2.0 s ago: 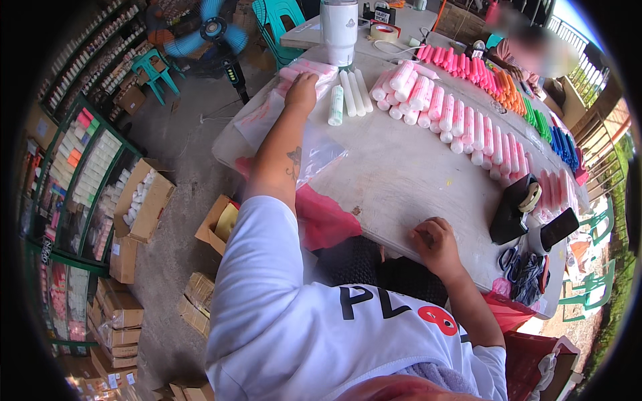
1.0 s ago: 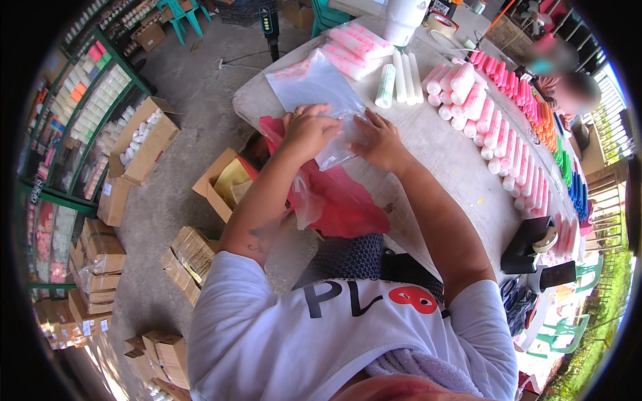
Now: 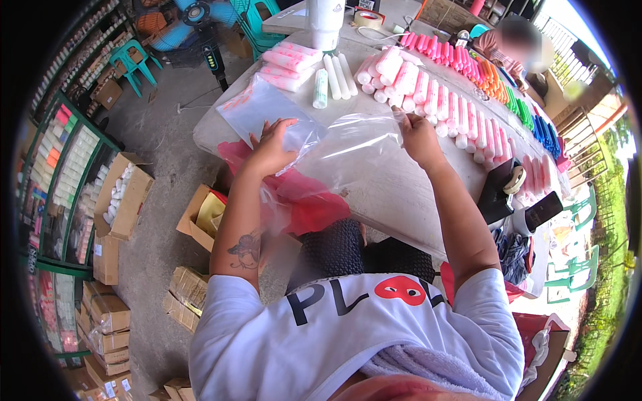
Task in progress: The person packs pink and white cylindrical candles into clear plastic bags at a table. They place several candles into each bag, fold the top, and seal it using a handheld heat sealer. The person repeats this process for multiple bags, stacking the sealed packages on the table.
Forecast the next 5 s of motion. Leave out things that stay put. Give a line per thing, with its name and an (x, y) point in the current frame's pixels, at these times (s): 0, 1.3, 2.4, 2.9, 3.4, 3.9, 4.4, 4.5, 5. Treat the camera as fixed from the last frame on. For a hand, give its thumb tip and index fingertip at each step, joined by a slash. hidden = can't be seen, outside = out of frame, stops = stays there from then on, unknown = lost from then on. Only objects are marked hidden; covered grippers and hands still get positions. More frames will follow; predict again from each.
clear plastic bag: (353, 145) (389, 221) (385, 179) (403, 204) (409, 169) (418, 163) (396, 155) stops
pink and white candle: (387, 61) (387, 61) (387, 61) (384, 62) (449, 125) (417, 181) (400, 150) stops
left hand: (301, 153)/(295, 122) (376, 207)/(378, 206) (364, 178)/(377, 167) (371, 190)/(393, 186) (365, 172)/(383, 160) (393, 193)/(415, 162) (385, 200)/(401, 180) (387, 203)/(403, 183) (385, 207)/(400, 189)
right hand: (395, 108)/(400, 131) (422, 250)/(429, 239) (406, 189)/(405, 177) (375, 75)/(379, 59) (474, 143)/(476, 130) (419, 209)/(422, 188) (411, 117)/(417, 108) (394, 95)/(404, 74) (384, 97)/(387, 79)

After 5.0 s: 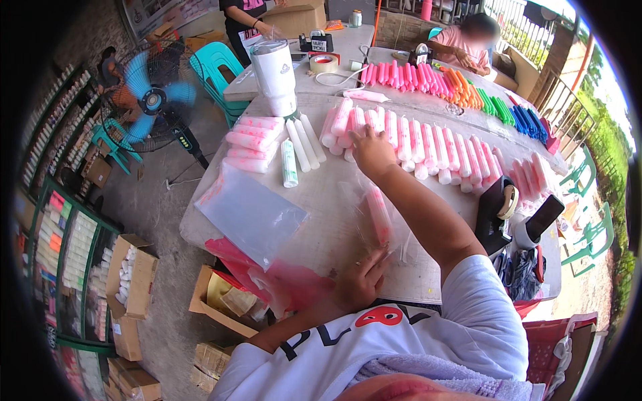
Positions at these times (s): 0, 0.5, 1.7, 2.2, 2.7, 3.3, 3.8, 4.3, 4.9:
clear plastic bag: (379, 219) (377, 222) (384, 237) (374, 226) (388, 237) (397, 234) (398, 235) (394, 254) (389, 255)
pink and white candle: (379, 215) (379, 215) (406, 236) (398, 227) (390, 213) (389, 208) (390, 211) (385, 232) (379, 234)
pair of pink and white candles: (363, 122) (447, 260) (383, 240) (369, 227) (379, 238) (384, 232) (388, 235) (390, 257) (376, 256)
left hand: (378, 274)/(389, 253) (375, 266)/(388, 245) (389, 274)/(404, 249) (385, 281)/(400, 258) (402, 303)/(425, 285) (380, 254)/(384, 248) (385, 269)/(388, 265) (393, 287)/(397, 284) (395, 290)/(397, 287)
right hand: (355, 153)/(353, 133) (485, 266)/(473, 245) (410, 280)/(428, 237) (406, 268)/(423, 251) (418, 274)/(420, 254) (422, 270)/(428, 257) (425, 269)/(425, 262) (442, 274)/(442, 270) (432, 275)/(424, 266)

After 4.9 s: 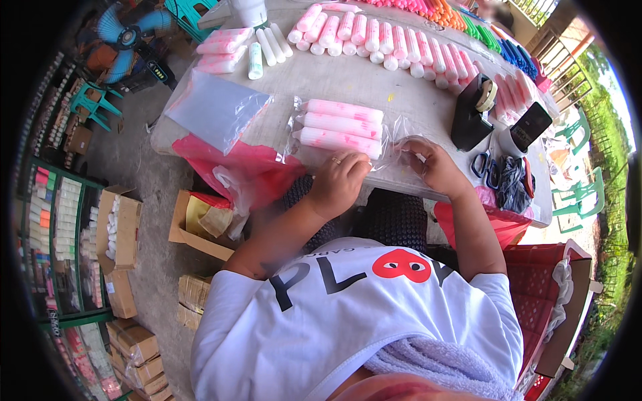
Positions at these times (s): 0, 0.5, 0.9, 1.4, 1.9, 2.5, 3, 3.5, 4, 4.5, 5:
clear plastic bag: (356, 134) (352, 135) (350, 136) (348, 137) (355, 135) (362, 134) (370, 132) (376, 132) (378, 130) (378, 130) (367, 130)
pink and white candle: (344, 111) (344, 111) (344, 112) (345, 111) (346, 113) (351, 113) (360, 113) (361, 113) (361, 111) (361, 111) (349, 111)
pair of pink and white candles: (341, 134) (339, 134) (339, 135) (340, 134) (342, 135) (349, 136) (360, 135) (365, 137) (370, 135) (369, 135) (365, 137)
left hand: (364, 172)/(366, 168) (359, 173)/(361, 170) (361, 175)/(364, 171) (352, 168)/(356, 165) (353, 164)/(355, 163) (338, 162)/(345, 158) (347, 171)/(351, 140) (357, 140)/(357, 139) (356, 136)/(359, 131) (358, 136)/(361, 127) (358, 134)/(361, 124)
right hand: (407, 161)/(397, 150) (406, 152)/(397, 145) (393, 154)/(383, 140) (395, 155)/(384, 150) (440, 138)/(444, 123) (387, 165)/(384, 161) (391, 161)/(392, 158) (414, 155)/(429, 161) (495, 115)/(488, 116) (486, 141)/(485, 142) (375, 145)/(389, 131)

